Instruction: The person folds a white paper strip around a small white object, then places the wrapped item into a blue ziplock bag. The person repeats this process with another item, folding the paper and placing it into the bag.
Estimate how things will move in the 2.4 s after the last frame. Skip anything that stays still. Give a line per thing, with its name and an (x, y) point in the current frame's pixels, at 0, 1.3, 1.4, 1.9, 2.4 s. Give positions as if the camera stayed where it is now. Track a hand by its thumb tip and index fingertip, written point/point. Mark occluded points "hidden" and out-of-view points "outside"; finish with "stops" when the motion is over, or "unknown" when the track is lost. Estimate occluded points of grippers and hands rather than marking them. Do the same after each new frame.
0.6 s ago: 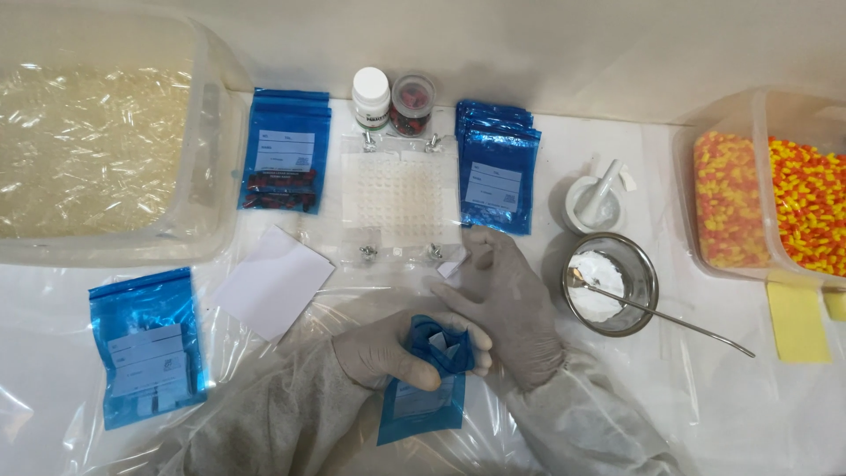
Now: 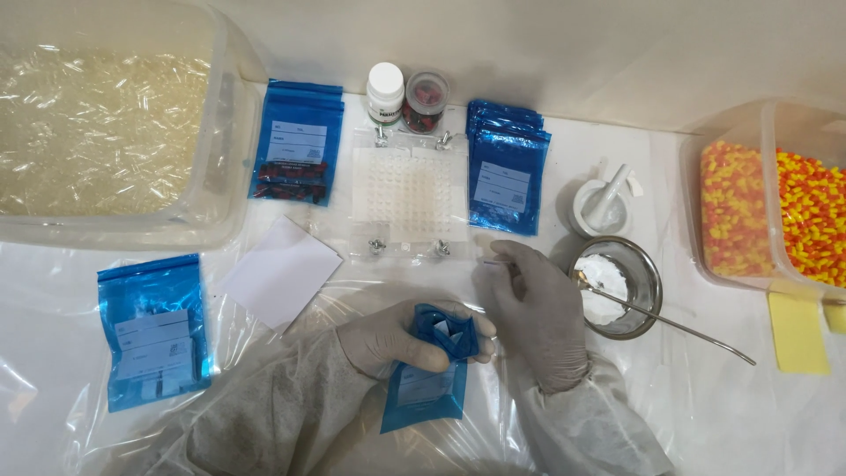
blue ziplock bag: (428, 369) (412, 347) stops
small folded white paper packet: (492, 262) (467, 299) (467, 301) (464, 310) (466, 312)
left hand: (450, 372)/(493, 332) (456, 296)/(452, 295) (457, 299)/(453, 295) (468, 305)/(459, 294) (465, 310)/(455, 297)
right hand: (492, 269)/(492, 245) (485, 304)/(474, 281) (481, 308)/(471, 289) (463, 315)/(462, 287) (464, 319)/(458, 287)

